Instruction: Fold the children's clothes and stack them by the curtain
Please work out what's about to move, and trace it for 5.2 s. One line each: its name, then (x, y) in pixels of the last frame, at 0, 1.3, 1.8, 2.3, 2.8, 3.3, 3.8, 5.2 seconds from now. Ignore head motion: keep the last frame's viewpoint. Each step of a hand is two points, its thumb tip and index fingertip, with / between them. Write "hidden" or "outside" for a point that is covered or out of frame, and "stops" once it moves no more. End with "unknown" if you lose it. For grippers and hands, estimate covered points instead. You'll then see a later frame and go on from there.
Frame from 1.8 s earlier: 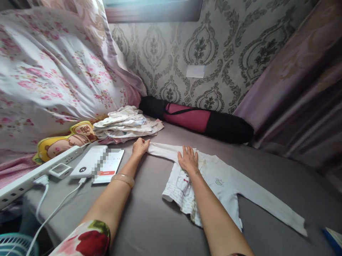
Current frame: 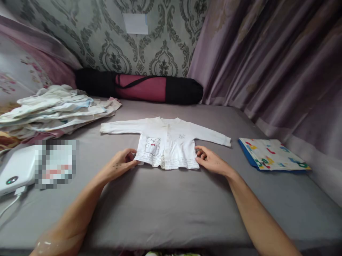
left hand: (140, 160)/(138, 155) (139, 160)/(140, 151) (131, 160)/(138, 156) (130, 165)/(134, 163) (170, 174)/(165, 162) (165, 166)/(164, 167) (170, 162)/(168, 166) (170, 167)/(176, 158)
right hand: (197, 159)/(194, 149) (201, 164)/(190, 153) (207, 165)/(193, 158) (210, 170)/(203, 171) (174, 175)/(171, 163) (175, 168)/(171, 168) (177, 152)/(174, 154) (173, 125)/(176, 120)

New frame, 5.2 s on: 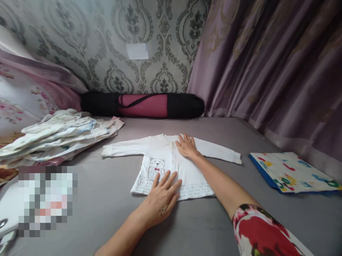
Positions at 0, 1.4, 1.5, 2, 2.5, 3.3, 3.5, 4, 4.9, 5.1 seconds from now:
left hand: (178, 195)/(183, 183) (139, 168)/(136, 169) (139, 172)/(137, 175) (141, 180)/(133, 189) (134, 179)/(123, 194) (152, 172)/(153, 172) (167, 191)/(171, 179) (164, 187)/(170, 179) (173, 194)/(176, 180) (173, 195)/(176, 180)
right hand: (176, 142)/(179, 136) (151, 142)/(155, 136) (152, 145)/(154, 138) (146, 158)/(152, 148) (140, 167)/(150, 154) (171, 162)/(167, 159) (176, 160)/(177, 150) (172, 181)/(177, 166) (184, 172)/(184, 158) (189, 185)/(186, 169)

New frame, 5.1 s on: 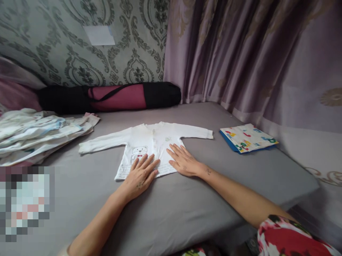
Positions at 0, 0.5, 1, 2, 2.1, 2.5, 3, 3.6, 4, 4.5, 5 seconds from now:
white baby cardigan with bear pocket: (153, 149) (153, 149) (153, 149) (157, 152) (157, 151) (158, 151) (161, 148) (158, 149) stops
left hand: (157, 172)/(159, 161) (156, 172)/(159, 161) (164, 150)/(163, 148) (177, 137)/(175, 127) (178, 137)/(175, 127) (180, 138)/(176, 124) unknown
right hand: (170, 162)/(167, 150) (183, 185)/(175, 170) (186, 144)/(184, 146) unknown

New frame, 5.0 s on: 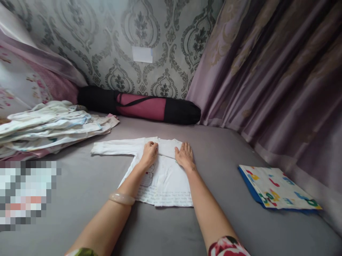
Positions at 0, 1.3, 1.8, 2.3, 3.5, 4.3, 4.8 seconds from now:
left hand: (155, 150)/(158, 147) (152, 173)/(153, 163) (152, 173)/(153, 163) (152, 173)/(152, 161) (151, 171)/(152, 162) (134, 163)/(131, 164) (134, 163)/(132, 165)
right hand: (177, 148)/(184, 144) (162, 150)/(163, 143) (153, 146)/(157, 139) (150, 144)/(154, 138) (164, 141)/(167, 137) (176, 146)/(181, 141) (137, 145)/(132, 143)

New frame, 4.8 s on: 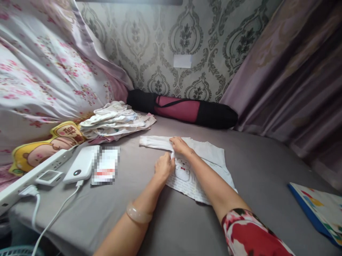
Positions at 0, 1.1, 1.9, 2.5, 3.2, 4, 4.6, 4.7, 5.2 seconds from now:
left hand: (173, 159)/(170, 160) (172, 159)/(170, 158) (171, 160)/(169, 161) (178, 159)/(176, 153) (182, 164)/(180, 155) stops
right hand: (174, 144)/(168, 141) (155, 143)/(151, 139) (150, 136)/(149, 137) (196, 136)/(195, 131) (213, 148)/(213, 138) (212, 157)/(210, 155) (197, 152)/(200, 146) (197, 152)/(200, 146) (178, 147)/(177, 140)

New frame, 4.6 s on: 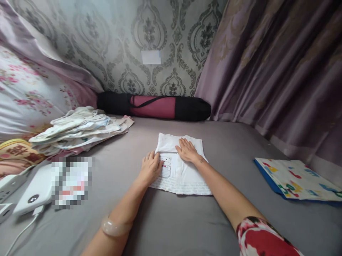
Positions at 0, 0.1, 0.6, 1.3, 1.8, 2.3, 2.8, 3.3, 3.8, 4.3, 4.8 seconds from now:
left hand: (162, 161)/(160, 155) (162, 161)/(161, 155) (162, 161)/(160, 154) (158, 159)/(159, 157) (158, 159)/(159, 154) (159, 160)/(160, 154) (159, 161)/(161, 154) (155, 161)/(152, 157) (154, 171)/(150, 162) (149, 185)/(154, 173) (155, 164)/(155, 164)
right hand: (177, 146)/(180, 140) (176, 146)/(180, 140) (157, 145)/(157, 138) (158, 145)/(158, 138) (167, 145)/(169, 138) (176, 146)/(178, 139) (184, 145)/(187, 139) (211, 162)/(210, 155) (212, 182)/(210, 171) (218, 198)/(208, 185) (210, 171)/(207, 170)

